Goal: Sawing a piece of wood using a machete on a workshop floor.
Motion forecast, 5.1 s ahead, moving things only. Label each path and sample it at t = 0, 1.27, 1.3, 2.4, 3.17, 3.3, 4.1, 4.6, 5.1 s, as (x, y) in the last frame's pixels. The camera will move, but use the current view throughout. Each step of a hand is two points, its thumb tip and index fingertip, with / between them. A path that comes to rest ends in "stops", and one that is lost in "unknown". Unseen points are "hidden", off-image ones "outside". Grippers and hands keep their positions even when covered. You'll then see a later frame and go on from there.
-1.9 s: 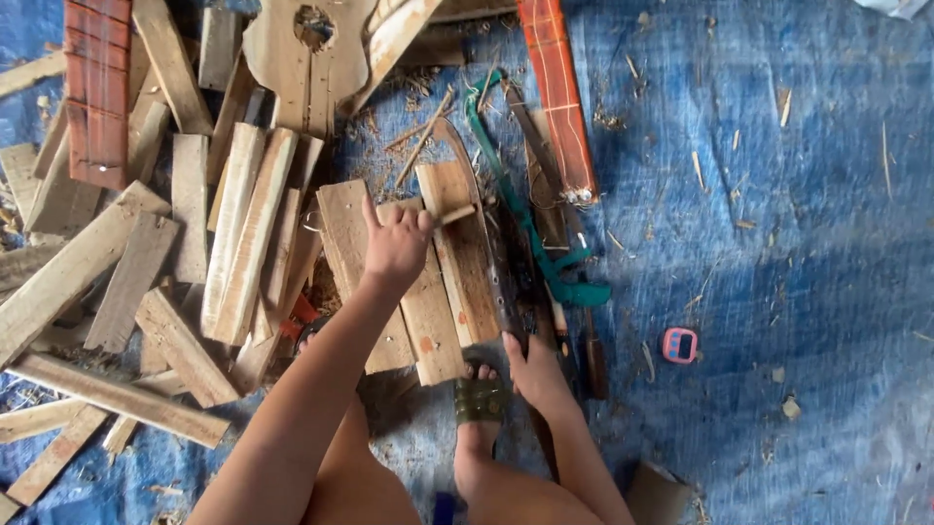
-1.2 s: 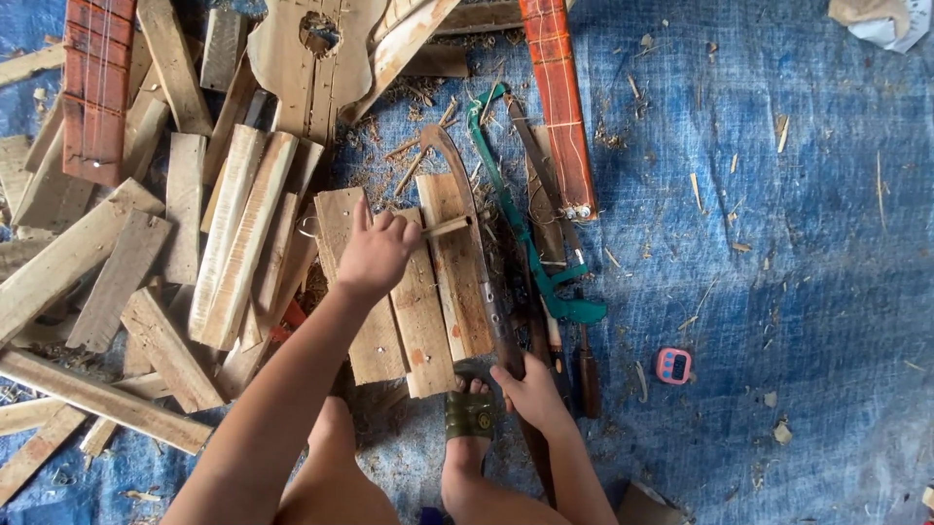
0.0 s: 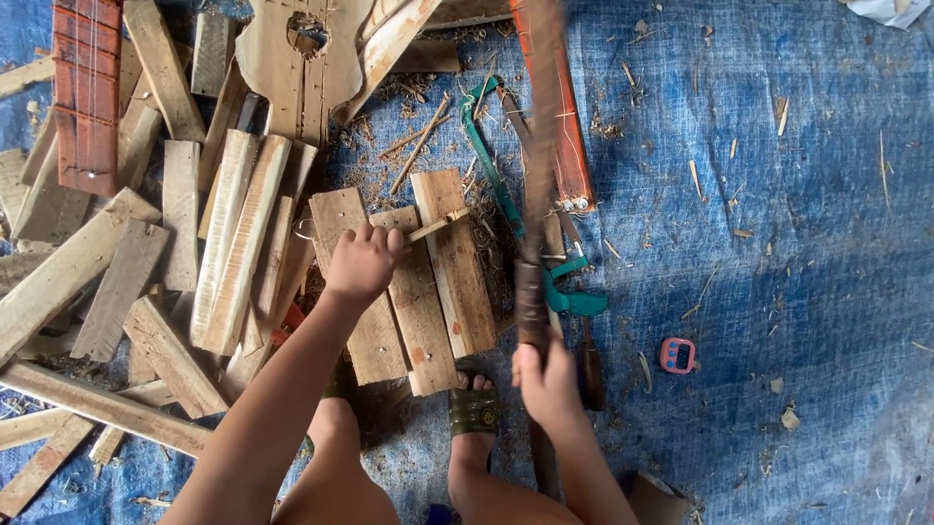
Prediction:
curved machete: (533, 262) (469, 274) (467, 272) (476, 278) (482, 283) (479, 279) (476, 274) (531, 246) (471, 278)
left hand: (404, 252)/(387, 243) (395, 245)/(382, 238) (396, 245)/(382, 237) (399, 251)/(399, 221) (400, 243)/(394, 232) stops
right hand: (521, 346)/(523, 335) (485, 334)/(500, 355) (485, 334)/(498, 354) (490, 345)/(494, 370) (489, 353)/(497, 365) (492, 348)/(496, 367) (488, 346)/(499, 365) (524, 345)/(520, 335) (490, 336)/(496, 360)

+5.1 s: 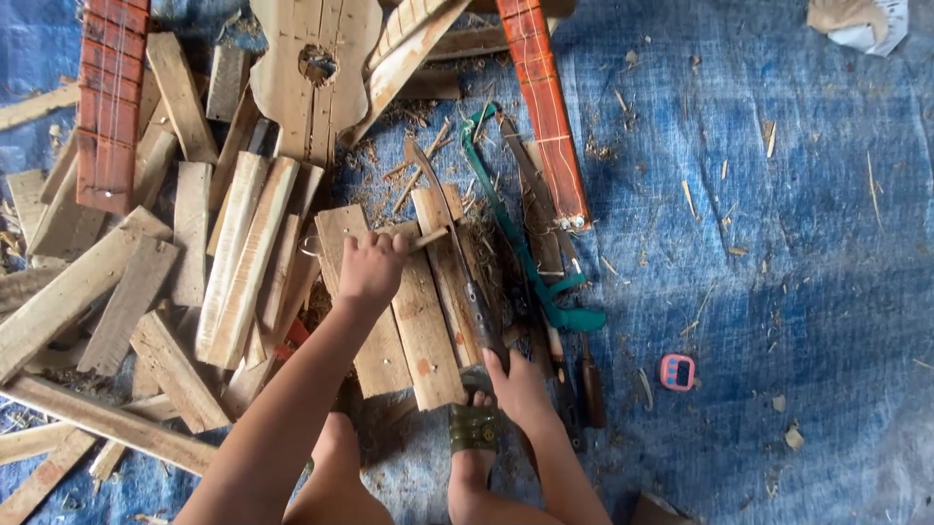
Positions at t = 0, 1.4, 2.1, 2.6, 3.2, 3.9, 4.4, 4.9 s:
curved machete: (473, 289) (477, 287) (472, 286) (533, 245) (472, 277) (472, 268) (470, 287) (468, 285)
right hand: (493, 345)/(499, 370) (495, 359)/(500, 375) (488, 341)/(495, 370) (530, 338)/(525, 354) (483, 342)/(488, 368) (481, 346)/(501, 349) (483, 352)/(496, 366) (479, 359)/(484, 367)

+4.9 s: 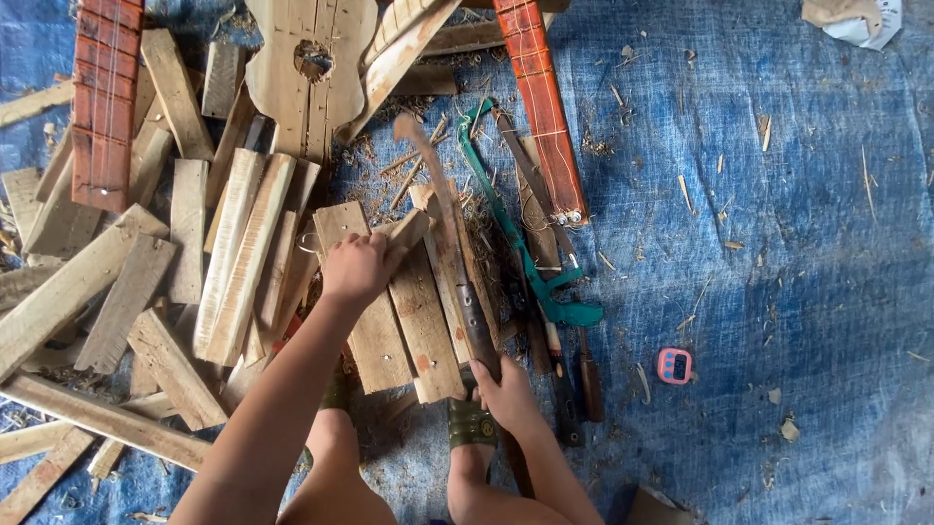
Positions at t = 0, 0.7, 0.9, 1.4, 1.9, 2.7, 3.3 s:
curved machete: (463, 289) (471, 286) (467, 292) (482, 288) (477, 288) (475, 299) (465, 314)
short notched wood piece: (397, 241) (277, 299) (264, 303) (265, 283) stops
pale wooden slat: (228, 249) (228, 249) (228, 249) (228, 249) (228, 249) (220, 261) (350, 291)
left hand: (399, 256)/(379, 252) (267, 314)/(276, 338) (254, 320)/(263, 341) (228, 328)/(214, 321) (190, 359)/(160, 359) (216, 335)/(214, 339) (305, 369)/(287, 342)
right hand: (474, 361)/(479, 369) (483, 367)/(482, 382) (482, 370)/(484, 387) (500, 360)/(504, 378) (494, 365)/(498, 359) (484, 367)/(488, 375) (487, 393)/(487, 385)

